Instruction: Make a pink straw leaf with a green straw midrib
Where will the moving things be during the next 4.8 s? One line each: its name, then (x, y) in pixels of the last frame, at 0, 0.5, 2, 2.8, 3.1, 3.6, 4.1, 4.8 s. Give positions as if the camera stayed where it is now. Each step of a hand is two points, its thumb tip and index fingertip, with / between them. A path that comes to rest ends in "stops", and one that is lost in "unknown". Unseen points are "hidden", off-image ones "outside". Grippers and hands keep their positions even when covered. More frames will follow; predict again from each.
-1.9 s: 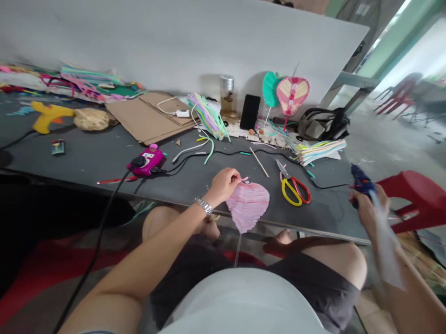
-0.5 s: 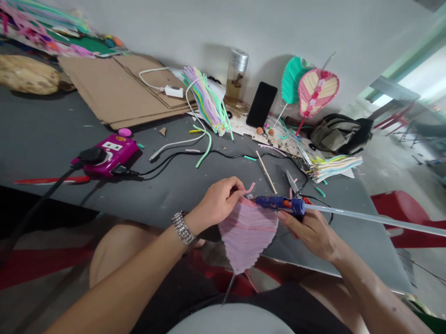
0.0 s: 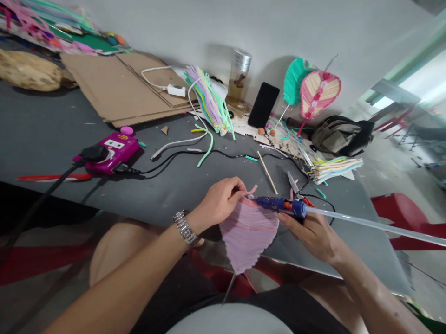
blue hot glue gun: (287, 207) (287, 208) (351, 219) stops
left hand: (243, 191)/(243, 196) (245, 191)/(244, 197) (249, 194)/(243, 197) (245, 185)/(246, 187) (249, 193)/(247, 188) (246, 192)/(244, 192) stops
right hand: (279, 216)/(274, 218) (278, 216)/(276, 221) (355, 223)/(354, 216) (265, 199)/(260, 203) (265, 200)/(259, 205) (264, 202)/(256, 208) stops

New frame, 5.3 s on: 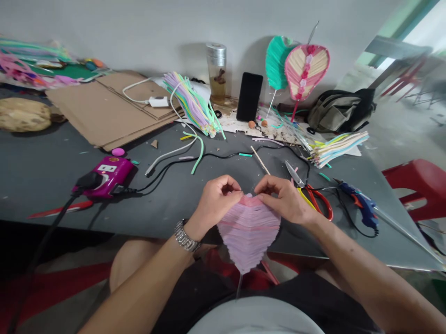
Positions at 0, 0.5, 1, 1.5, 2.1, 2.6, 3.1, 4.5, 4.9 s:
pink straw leaf: (248, 231) (249, 233) (248, 232) (250, 233) (259, 250) outside outside outside outside
left hand: (241, 194)/(238, 194) (239, 196)/(239, 195) (239, 193)/(238, 192) (241, 196)/(236, 202) (252, 204)/(250, 209) (329, 310)/(309, 299) outside/(311, 324) (307, 324)/(316, 324) (307, 321)/(312, 324)
right hand: (261, 197)/(258, 196) (257, 198)/(256, 197) (254, 199)/(254, 202) (256, 199)/(255, 203) (272, 210)/(271, 214) outside/(361, 289) outside/(363, 327) outside outside

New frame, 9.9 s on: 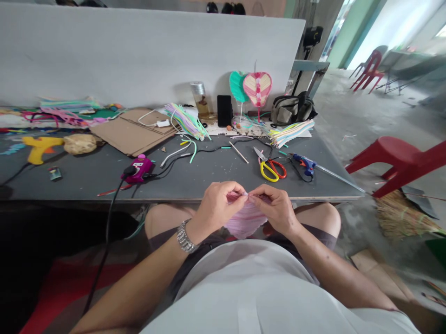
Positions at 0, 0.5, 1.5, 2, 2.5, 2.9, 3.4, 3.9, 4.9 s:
left hand: (244, 197)/(244, 199) (237, 195)/(235, 198) (234, 191)/(234, 194) (234, 189)/(234, 194) (235, 191)/(234, 195) (236, 193)/(233, 197) (233, 189)/(235, 192) (235, 193)/(233, 196) (238, 192)/(235, 198)

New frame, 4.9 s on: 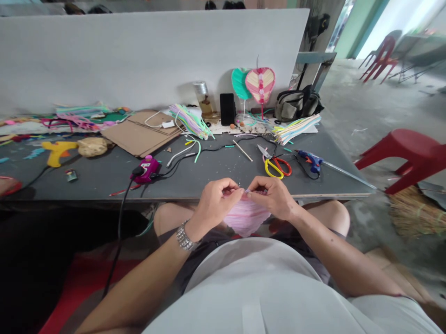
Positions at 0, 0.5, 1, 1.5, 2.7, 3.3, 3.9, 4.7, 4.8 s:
pink straw leaf: (246, 213) (244, 214) (243, 212) (243, 213) (244, 212) (245, 214) (240, 207) (239, 166) (236, 170)
left hand: (241, 191)/(239, 196) (235, 185)/(237, 199) (238, 191)/(235, 197) (237, 192)/(235, 198) (235, 191)/(233, 196) (235, 193)/(234, 198) (230, 185)/(229, 190) (227, 186)/(230, 184) (223, 184)/(226, 186)
right hand: (249, 195)/(250, 199) (246, 196)/(249, 198) (247, 192)/(246, 190) (246, 192)/(249, 195) (245, 193)/(248, 194) (243, 196)/(247, 197) (249, 190)/(254, 193) (235, 197)/(225, 189) (229, 201)/(221, 192)

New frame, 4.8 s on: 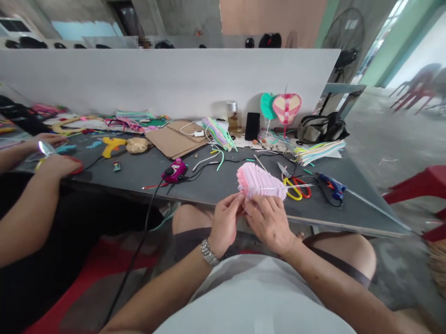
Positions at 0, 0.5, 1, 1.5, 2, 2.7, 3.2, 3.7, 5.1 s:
pink straw leaf: (259, 185) (249, 188) (247, 195) (248, 195) (243, 194) stops
blue hot glue gun: (333, 186) (333, 186) (329, 185) (279, 164) (237, 163) (234, 164) (230, 167) (225, 169) (222, 169)
left hand: (247, 196)/(247, 199) (239, 189)/(234, 189) (232, 196)/(230, 193) (228, 187)/(233, 187) (229, 184)/(235, 189) (231, 183)/(234, 190) (229, 183)/(231, 188) stops
right hand: (248, 214)/(242, 203) (343, 200)/(344, 198) (332, 182)/(337, 189) (298, 183)/(299, 187) (248, 186)/(250, 196) (250, 186)/(250, 193) (245, 191)/(250, 201) stops

